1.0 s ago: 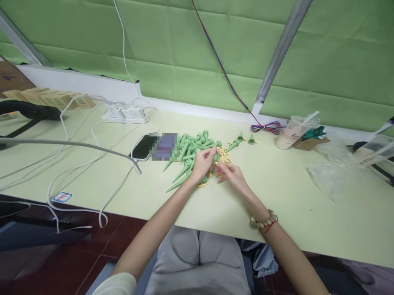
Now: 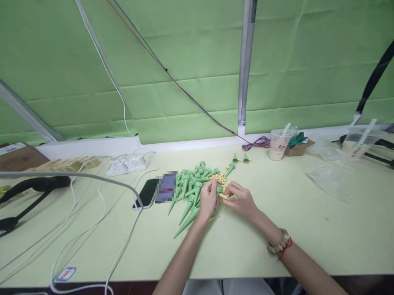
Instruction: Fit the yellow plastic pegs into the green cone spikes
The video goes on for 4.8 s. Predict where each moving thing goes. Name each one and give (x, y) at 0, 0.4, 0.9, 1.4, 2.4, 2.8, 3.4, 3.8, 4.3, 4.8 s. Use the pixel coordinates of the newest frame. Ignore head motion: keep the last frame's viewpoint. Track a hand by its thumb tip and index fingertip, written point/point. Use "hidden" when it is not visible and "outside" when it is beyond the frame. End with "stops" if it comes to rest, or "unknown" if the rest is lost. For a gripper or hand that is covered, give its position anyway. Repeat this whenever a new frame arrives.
right hand: (225, 197)/(225, 198) (220, 194)/(217, 195) (220, 198)/(220, 196) (220, 198)/(224, 195) (218, 198)/(221, 199) (223, 197)/(227, 202) (221, 195)/(221, 199) (222, 195)/(223, 199) (218, 194)/(216, 201) (219, 195)/(220, 196)

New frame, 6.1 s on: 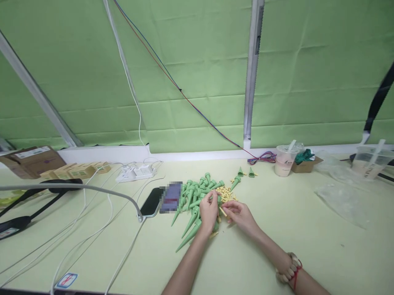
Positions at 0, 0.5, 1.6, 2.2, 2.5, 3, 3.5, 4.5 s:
green cone spike: (235, 183) (235, 183) (248, 176) (230, 193) (229, 192) (230, 191) (230, 192) (229, 188)
left hand: (215, 190)/(220, 196) (208, 180)/(205, 173) (246, 181)/(247, 176) (232, 199)/(233, 196) (231, 199)/(234, 200) (230, 197)/(232, 192) (231, 197)/(232, 192) (229, 194)/(231, 194)
right hand: (223, 207)/(222, 207) (235, 195)/(233, 194) (257, 181)/(252, 180) (238, 192)/(236, 193) (237, 192)/(236, 193) (238, 191)/(236, 192) stops

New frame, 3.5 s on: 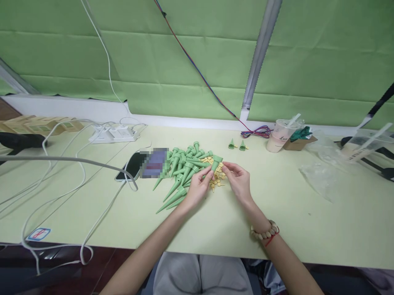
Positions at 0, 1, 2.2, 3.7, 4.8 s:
green cone spike: (214, 166) (211, 162) (207, 163) (216, 163) (210, 169)
yellow plastic peg: (221, 166) (221, 163) hidden (222, 167) (217, 175)
left hand: (215, 171)/(216, 165) (212, 167)/(214, 167) (208, 164)/(209, 169) (214, 168)/(215, 178) (204, 170)/(203, 170)
right hand: (223, 166)/(222, 164) (224, 164)/(222, 162) (228, 163)/(223, 162) (224, 165)/(218, 168) (214, 176)/(219, 180)

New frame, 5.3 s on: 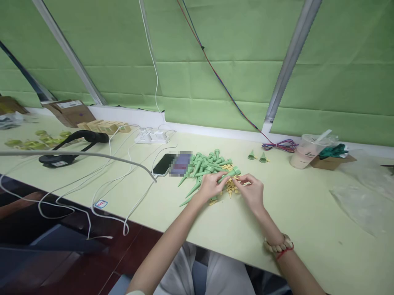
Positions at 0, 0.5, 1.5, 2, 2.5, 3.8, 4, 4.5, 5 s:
green cone spike: (231, 174) (224, 168) (234, 173) (230, 170) stops
yellow plastic peg: (236, 179) (230, 171) (237, 179) (235, 175) stops
left hand: (229, 178)/(228, 175) (223, 171)/(223, 167) (229, 178)/(230, 176) (226, 174)/(226, 172) (224, 172)/(227, 168) (225, 172)/(229, 169) stops
right hand: (234, 178)/(237, 182) (229, 169)/(227, 170) (232, 179)/(236, 182) (235, 173)/(231, 173) (235, 174)/(231, 172) (231, 175)/(231, 175) (230, 177)/(231, 177) (233, 173)/(233, 176) (233, 173)/(228, 173)

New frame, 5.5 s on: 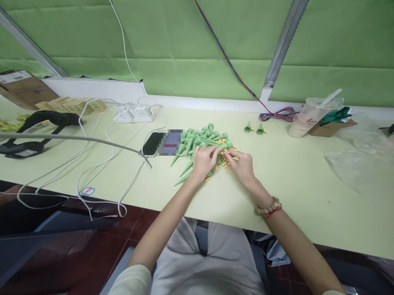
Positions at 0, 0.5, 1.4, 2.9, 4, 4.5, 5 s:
right hand: (224, 153)/(223, 152) (229, 146)/(220, 150) (221, 152)/(219, 153) (223, 152)/(226, 152) (226, 150)/(229, 151) (227, 146)/(221, 150) (226, 149)/(226, 150)

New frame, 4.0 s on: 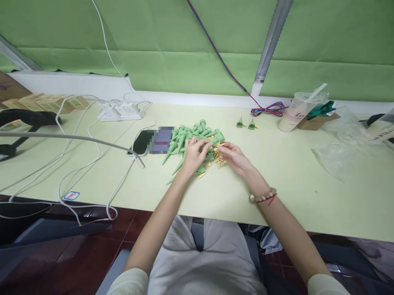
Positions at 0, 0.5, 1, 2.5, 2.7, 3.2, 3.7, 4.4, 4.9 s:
left hand: (212, 144)/(211, 144) (209, 143)/(211, 143) (210, 143)/(212, 146) (209, 143)/(211, 145) (212, 144)/(210, 144) (209, 142)/(210, 144) (213, 145)/(212, 145) (201, 141)/(202, 135) (201, 146)/(203, 141)
right hand: (218, 147)/(220, 148) (218, 143)/(212, 147) (217, 146)/(218, 147) (218, 143)/(216, 146) (218, 146)/(221, 149) (218, 146)/(218, 145) (218, 147)/(218, 148) (224, 145)/(224, 141) (238, 144)/(245, 135)

